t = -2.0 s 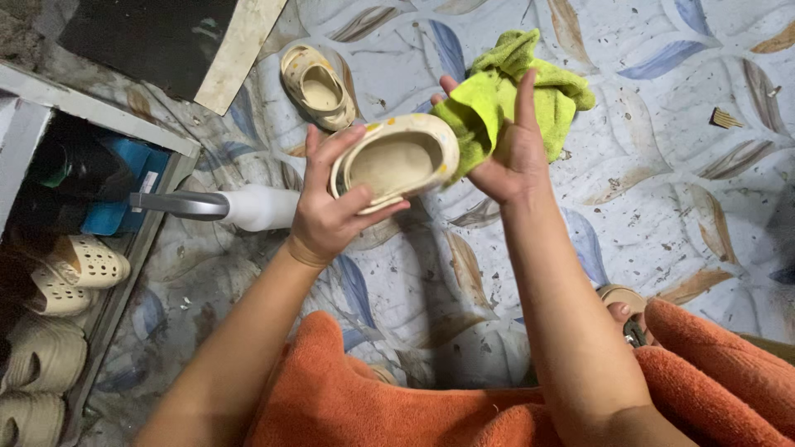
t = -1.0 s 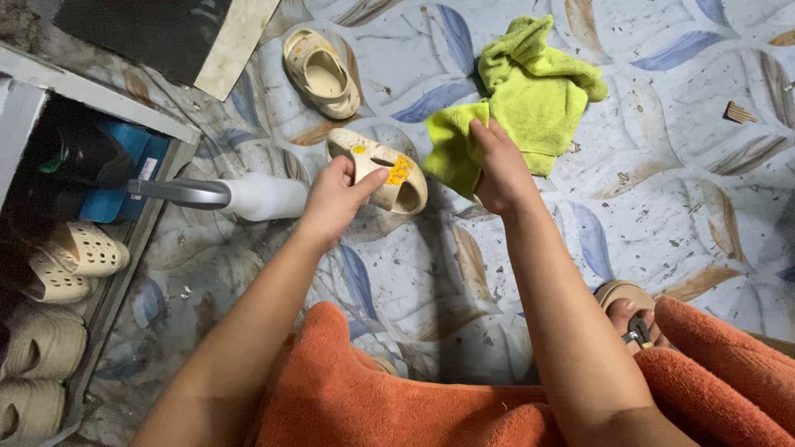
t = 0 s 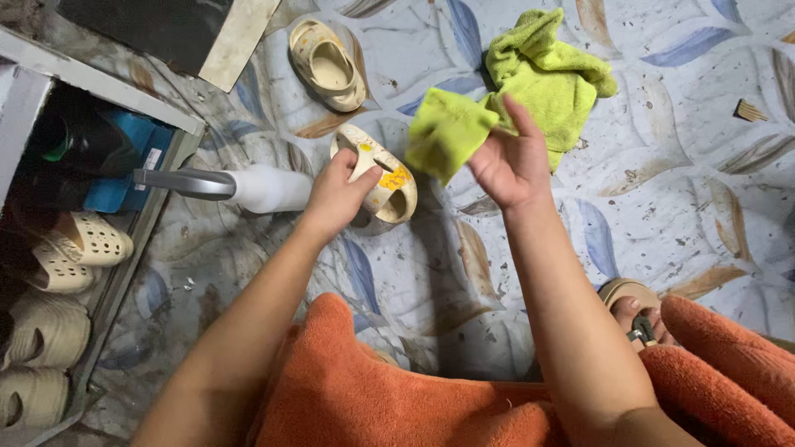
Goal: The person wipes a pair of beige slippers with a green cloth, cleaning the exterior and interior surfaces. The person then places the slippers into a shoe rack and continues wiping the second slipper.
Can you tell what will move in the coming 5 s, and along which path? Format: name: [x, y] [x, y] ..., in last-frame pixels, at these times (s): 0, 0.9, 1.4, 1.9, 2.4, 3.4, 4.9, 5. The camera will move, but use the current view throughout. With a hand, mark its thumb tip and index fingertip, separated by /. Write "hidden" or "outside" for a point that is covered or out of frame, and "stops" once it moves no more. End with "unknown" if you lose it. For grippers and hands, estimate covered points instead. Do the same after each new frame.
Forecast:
beige slipper with orange decoration: [379, 174] [367, 209] [339, 179] [337, 171] [341, 180] [350, 178] [362, 180] [347, 171]
small green cloth: [447, 132] [384, 171] [378, 176] [373, 178] [377, 176] [383, 164] [389, 149] [381, 155]
left hand: [377, 169]/[367, 165] [354, 155]/[346, 173] [327, 134]/[317, 147] [323, 123]/[314, 140] [331, 128]/[323, 145] [353, 140]/[340, 157] [358, 127]/[346, 144] [338, 119]/[328, 142]
right hand: [511, 98]/[462, 101] [378, 182]/[394, 211] [368, 191]/[371, 218] [363, 200]/[365, 229] [366, 193]/[368, 225] [374, 180]/[373, 213] [386, 163]/[381, 202] [372, 173]/[372, 210]

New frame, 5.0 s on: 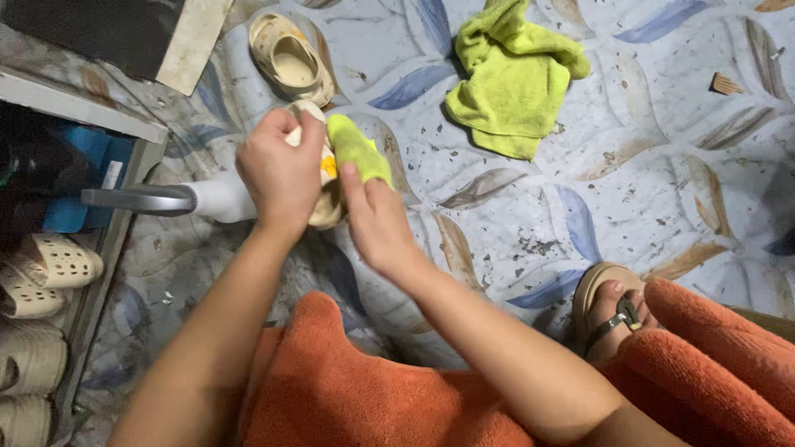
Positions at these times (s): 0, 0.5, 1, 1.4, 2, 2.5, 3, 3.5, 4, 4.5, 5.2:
beige slipper with orange decoration: [324, 168] [322, 160] [314, 153] [335, 178] [366, 190] [357, 180] [358, 155] [357, 108] [330, 103] [332, 113] [308, 72]
small green cloth: [358, 149] [363, 152] [349, 156] [366, 147] [389, 151] [382, 145] [372, 102] [386, 71] [367, 83] [364, 92] [366, 125]
left hand: [310, 114]/[302, 139] [316, 117]/[308, 135] [295, 103]/[290, 127] [330, 125]/[321, 141] [365, 141]/[354, 150] [351, 121]/[341, 135] [348, 94]/[335, 111] [340, 41]/[330, 65] [293, 39]/[293, 71] [299, 52]/[297, 77] [250, 4]/[248, 32]
right hand: [349, 167]/[354, 206] [354, 163]/[359, 204] [344, 182]/[351, 221] [365, 159]/[363, 204] [387, 162]/[378, 198] [380, 157]/[376, 186] [377, 109]/[369, 151] [382, 80]/[388, 128] [363, 108]/[367, 132] [362, 116]/[378, 154] [382, 144]/[352, 155]

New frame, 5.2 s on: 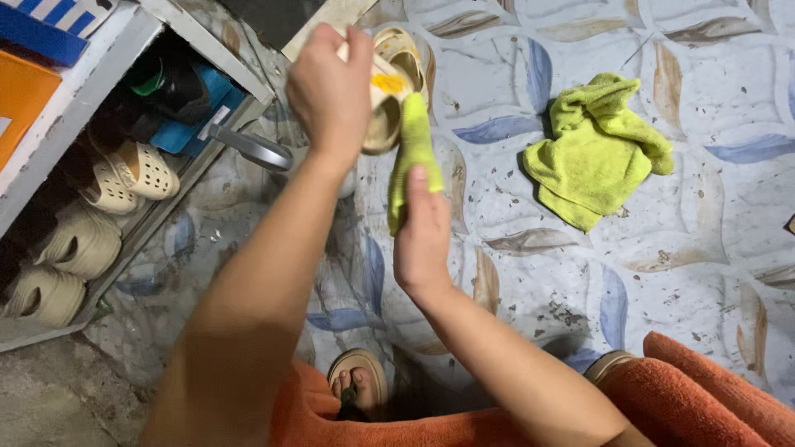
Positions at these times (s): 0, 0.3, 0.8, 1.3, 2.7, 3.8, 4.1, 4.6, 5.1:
beige slipper with orange decoration: [381, 93] [374, 86] [411, 80] [410, 77] [404, 90] [407, 95] [394, 86] [410, 93] [416, 77]
small green cloth: [414, 151] [488, 118] [489, 103] [504, 90] [490, 90] [478, 97] [474, 100] [504, 97] [495, 106]
left hand: [355, 27]/[345, 47] [338, 20]/[334, 56] [403, 56]/[384, 48] [402, 48]/[381, 44] [441, 109]/[411, 79] [434, 108]/[406, 77] [421, 83]/[392, 57] [439, 110]/[413, 78] [444, 99]/[422, 62]
right hand: [422, 172]/[393, 172] [506, 125]/[481, 103] [542, 84]/[501, 65] [559, 79]/[521, 58] [478, 109]/[467, 132] [469, 118]/[460, 138] [449, 136]/[441, 150] [474, 120]/[461, 144] [462, 137]/[454, 132]

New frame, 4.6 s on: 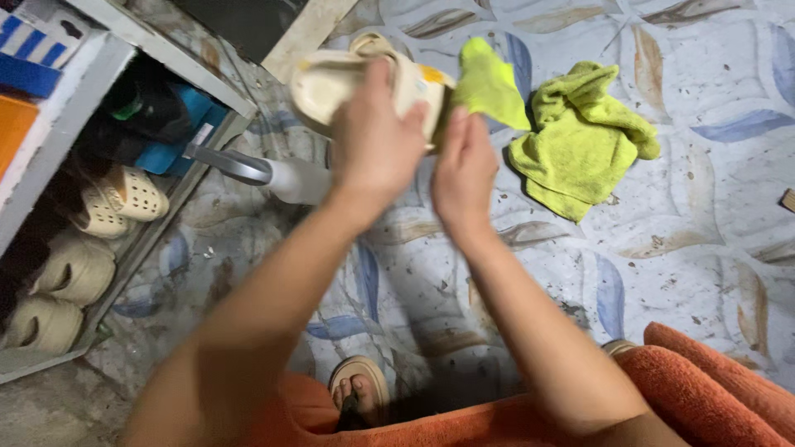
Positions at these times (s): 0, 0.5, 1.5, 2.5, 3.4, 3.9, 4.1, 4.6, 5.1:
beige slipper with orange decoration: [391, 89] [396, 73] [376, 72] [386, 111] [382, 105] [376, 102] stops
small green cloth: [488, 86] [478, 96] [503, 97] [416, 181] [449, 165] [448, 171] [432, 142] [444, 155] [441, 140]
left hand: [422, 104]/[393, 74] [426, 93]/[401, 56] [374, 69]/[366, 33] [409, 114]/[382, 78] [401, 125]/[382, 80] [408, 121]/[381, 91] [409, 121]/[382, 91] [407, 115]/[381, 89] [425, 131]/[403, 97]
right hand: [459, 112]/[449, 137] [447, 130]/[440, 125] [475, 130]/[491, 124] [427, 168]/[445, 87] [450, 148]/[449, 111] [424, 147]/[452, 130] [417, 146]/[427, 128] [435, 126]/[455, 93] [424, 129]/[459, 121]

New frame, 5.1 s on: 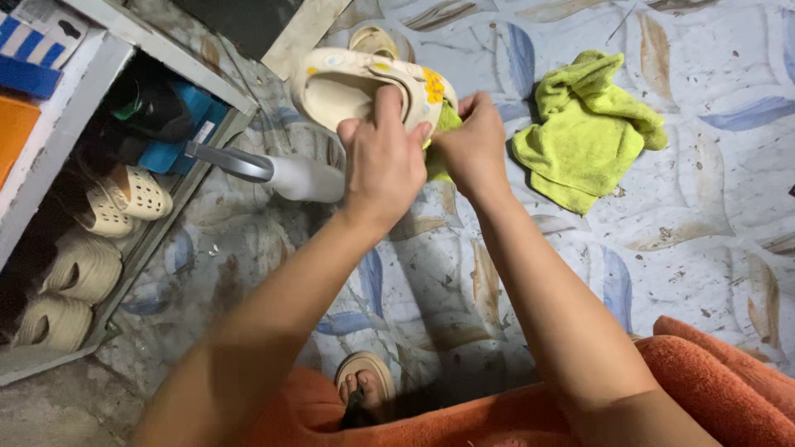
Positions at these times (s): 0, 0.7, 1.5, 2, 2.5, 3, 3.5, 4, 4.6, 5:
beige slipper with orange decoration: [376, 94] [381, 119] [355, 99] [365, 114] [356, 92] [372, 95] [386, 125] [355, 102] [411, 161] [385, 177]
small green cloth: [442, 137] [436, 145] [409, 139] [417, 127] [408, 123] [418, 129] [430, 164] [433, 151] [493, 149] [492, 148]
left hand: [426, 127]/[403, 94] [408, 122]/[378, 95] [382, 113]/[355, 84] [390, 120]/[360, 101] [385, 122]/[363, 98] [393, 113]/[372, 89] [405, 135]/[387, 116] [375, 102]/[347, 78] [415, 154]/[423, 158] [355, 156]/[343, 167]
right hand: [425, 126]/[460, 117] [426, 110]/[447, 94] [387, 122]/[421, 120] [415, 108]/[452, 71] [379, 120]/[372, 134] [406, 132]/[427, 113] [414, 122]/[454, 96] [463, 143]/[460, 110] [506, 130]/[514, 113] [508, 135]/[524, 117]

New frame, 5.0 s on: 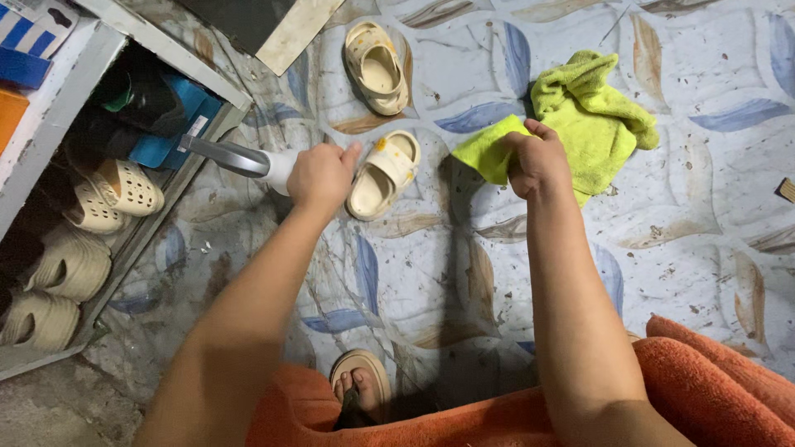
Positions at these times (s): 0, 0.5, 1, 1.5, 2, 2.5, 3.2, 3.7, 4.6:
beige slipper with orange decoration: [383, 175] [393, 171] [393, 184] [385, 179] [392, 173] [394, 170] [391, 181] [439, 159] [431, 152]
small green cloth: [489, 148] [484, 151] [480, 153] [477, 149] [474, 143] [458, 148] [433, 177] [541, 107] [428, 197]
left hand: [352, 153]/[340, 165] [381, 217]/[388, 154] [367, 228]/[382, 178] [378, 245]/[366, 192] [388, 179]/[383, 189] [393, 178]/[390, 170] [387, 197]/[394, 191] [419, 158]/[419, 159] [378, 119]/[376, 76]
right hand: [506, 135]/[521, 117] [503, 139]/[506, 128] [500, 142]/[502, 126] [494, 145]/[493, 141] [485, 134]/[480, 127] [441, 188]/[445, 164] [411, 231]/[402, 194] [577, 100]/[582, 72] [426, 201]/[430, 188]

